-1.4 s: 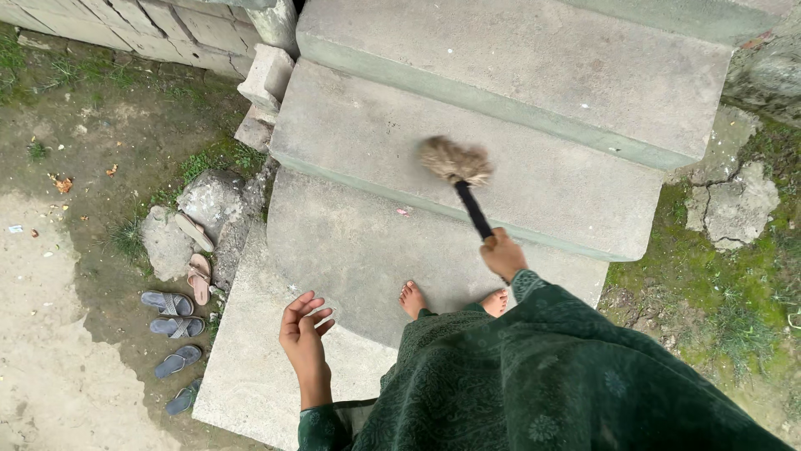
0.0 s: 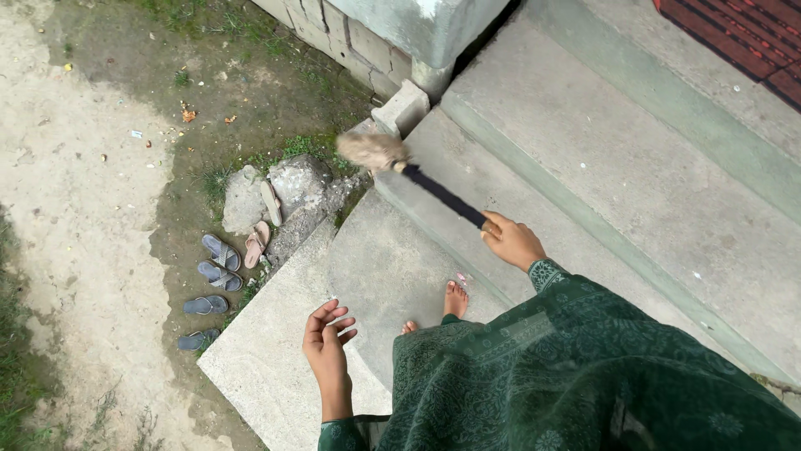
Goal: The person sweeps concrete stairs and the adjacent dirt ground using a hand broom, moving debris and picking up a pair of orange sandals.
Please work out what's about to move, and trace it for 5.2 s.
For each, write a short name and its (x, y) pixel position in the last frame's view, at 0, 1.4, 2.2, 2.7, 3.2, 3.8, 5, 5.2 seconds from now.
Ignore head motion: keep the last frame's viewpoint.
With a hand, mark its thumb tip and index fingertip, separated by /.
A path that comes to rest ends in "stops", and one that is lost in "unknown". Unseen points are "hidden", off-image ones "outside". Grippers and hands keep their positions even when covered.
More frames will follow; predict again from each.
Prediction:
hand broom with black handle: (419, 178) (363, 142) (409, 145) (412, 202) (638, 446) (385, 241) (348, 277) (343, 289)
left hand: (329, 328)/(335, 304) (235, 258)/(245, 239) (231, 258)/(242, 237) (261, 249)/(275, 231) (315, 263)/(335, 250) (276, 306)/(293, 288) (209, 300)/(224, 288) (195, 310)/(210, 297)
right hand: (485, 235)/(485, 212) (431, 185)/(433, 166) (419, 192)/(436, 181) (448, 267)/(452, 262) (605, 439)/(604, 446) (419, 306)/(425, 297) (366, 328)/(354, 333) (353, 334)/(352, 339)

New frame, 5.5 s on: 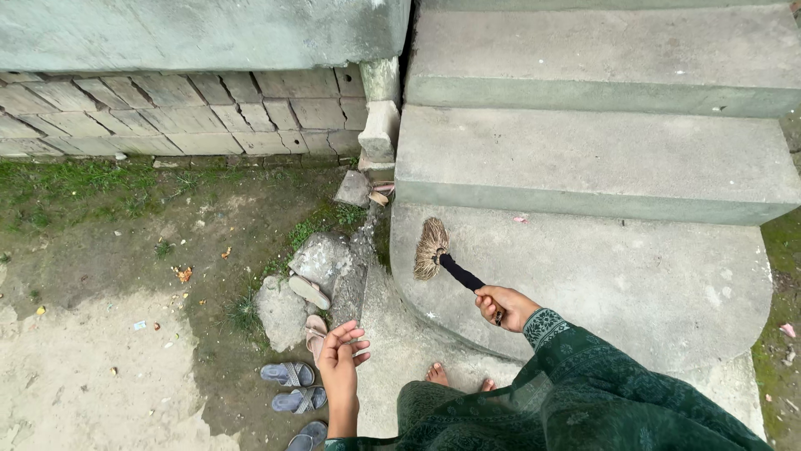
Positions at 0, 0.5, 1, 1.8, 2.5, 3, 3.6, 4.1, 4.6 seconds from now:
hand broom with black handle: (452, 266) (427, 291) (496, 286) (497, 282) (445, 265) (424, 245) (422, 231) stops
left hand: (347, 345)/(353, 325) (375, 346)/(381, 325) (374, 348)/(382, 325) (377, 363)/(383, 339) (336, 317)/(344, 297) (327, 290)/(337, 274) (308, 291)/(316, 274) (294, 298)/(302, 281) (301, 289)/(310, 272)
right hand: (479, 290)/(483, 295) (462, 321)/(468, 330) (516, 316)/(521, 322) (511, 315)/(518, 322) (475, 296)/(473, 300) (445, 290)/(443, 295) (424, 271)/(427, 276) (432, 245)/(425, 250) (452, 254)/(445, 261)

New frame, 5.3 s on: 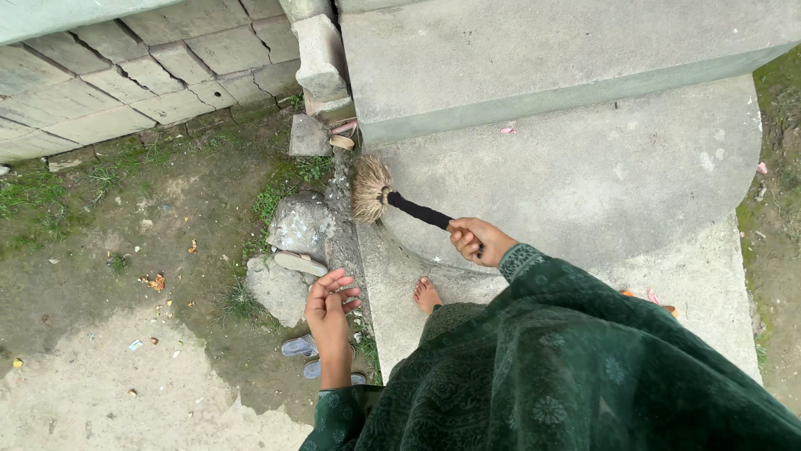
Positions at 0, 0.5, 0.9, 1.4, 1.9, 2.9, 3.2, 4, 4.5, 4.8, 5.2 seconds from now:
hand broom with black handle: (405, 205) (509, 180) (454, 220) (508, 201) (521, 229) (598, 228) (551, 253) (582, 286) (589, 276) (689, 240) (571, 243)
left hand: (334, 295)/(340, 273) (330, 304)/(336, 281) (335, 293)/(344, 271) (339, 298)/(347, 276) (372, 305)/(379, 282) (437, 346)/(444, 322) (436, 347)/(443, 325) (419, 350)/(433, 330) (433, 334)/(443, 312) (484, 324)/(493, 302) (523, 323)/(528, 298)
right hand: (453, 224)/(457, 229) (519, 215)/(523, 215) (503, 250)/(496, 245) (533, 254)/(535, 240) (557, 265)/(551, 257) (616, 273)/(614, 273) (590, 309)/(584, 291) (603, 348)/(605, 332) (622, 316)/(621, 323) (672, 291)/(680, 298) (606, 286)/(609, 292)

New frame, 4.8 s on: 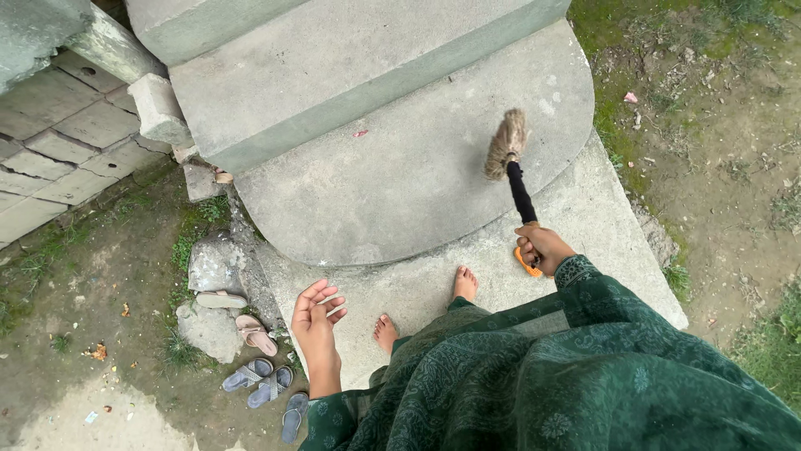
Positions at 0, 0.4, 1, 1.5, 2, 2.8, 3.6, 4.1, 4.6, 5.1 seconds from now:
hand broom with black handle: (516, 179) (420, 212) (488, 154) (435, 192) (405, 167) (378, 156) (361, 167) (325, 175) (324, 190) (396, 143)
left hand: (319, 305)/(324, 283) (348, 294)/(350, 270) (347, 300)/(348, 277) (332, 313)/(332, 289) (328, 289)/(327, 266) (280, 274)/(280, 252) (267, 302)/(266, 280) (261, 329)/(258, 307) (263, 317)/(262, 295) (267, 305)/(269, 285)
right hand: (518, 230)/(525, 234) (462, 242)/(466, 247) (492, 203)/(500, 203) (468, 216)/(474, 220) (438, 207)/(444, 206) (396, 199)/(403, 201) (365, 211)/(373, 212) (348, 196)/(349, 202) (362, 220)/(368, 222) (414, 174)/(416, 179)

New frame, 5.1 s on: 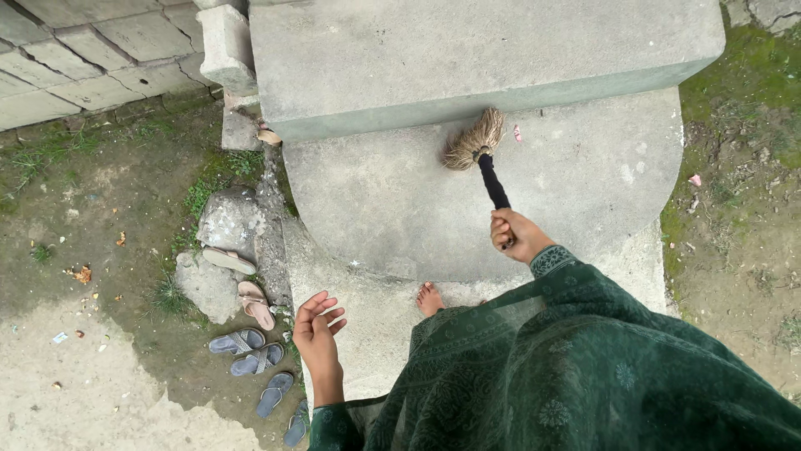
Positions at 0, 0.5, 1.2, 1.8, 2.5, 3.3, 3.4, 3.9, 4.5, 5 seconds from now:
hand broom with black handle: (488, 172) (437, 205) (449, 211) (562, 190) (550, 185) (576, 187) (570, 196) (555, 259) (527, 281) (651, 272)
left hand: (319, 318)/(325, 295) (324, 306)/(330, 283) (357, 297)/(367, 276) (393, 319)/(399, 296) (438, 325)/(443, 300) (420, 351)/(422, 326) (418, 347)/(423, 322) (408, 339)/(419, 318) (418, 331)/(433, 314) (434, 326)/(449, 307)
right hand: (497, 211)/(499, 216) (475, 244)/(478, 251) (492, 260)/(495, 262) (563, 242)/(576, 247) (529, 248)/(541, 250) (569, 233)/(578, 238) (566, 251)/(577, 252) (581, 298)/(583, 309) (569, 329)/(567, 339) (619, 314)/(629, 321)

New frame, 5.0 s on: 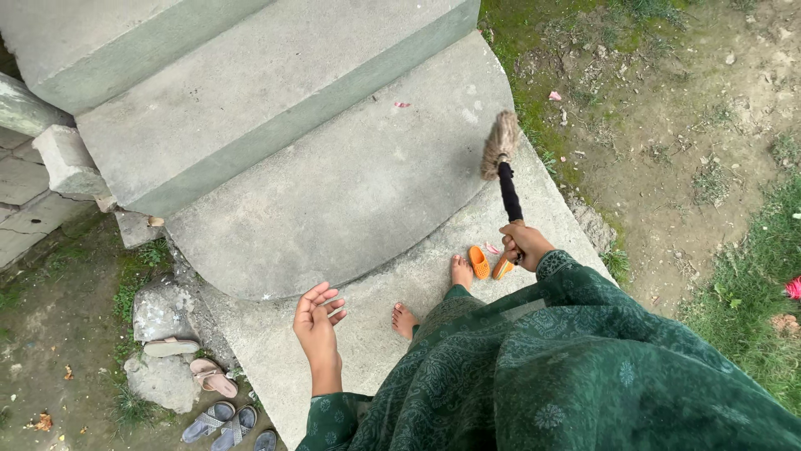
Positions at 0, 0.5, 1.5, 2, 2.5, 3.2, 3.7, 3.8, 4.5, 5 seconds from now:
hand broom with black handle: (507, 180) (487, 172) (477, 128) (349, 205) (387, 161) (339, 179) (427, 85) (400, 104) (456, 70) (408, 152)
left hand: (318, 307)/(326, 285) (361, 260)/(366, 239) (355, 294)/(354, 271) (321, 320)/(318, 297) (297, 317)/(295, 294) (319, 288)/(315, 267) (329, 272)/(326, 251) (332, 261)/(328, 239) (343, 268)/(339, 249) (343, 237)/(341, 216)
right hand: (502, 228)/(511, 230) (526, 192)/(526, 199) (496, 157)/(501, 161) (404, 220)/(408, 225) (428, 178)/(427, 188) (385, 187)/(390, 192) (426, 135)/(435, 134) (417, 149)/(427, 148) (460, 108)/(465, 111) (451, 165)/(454, 171)

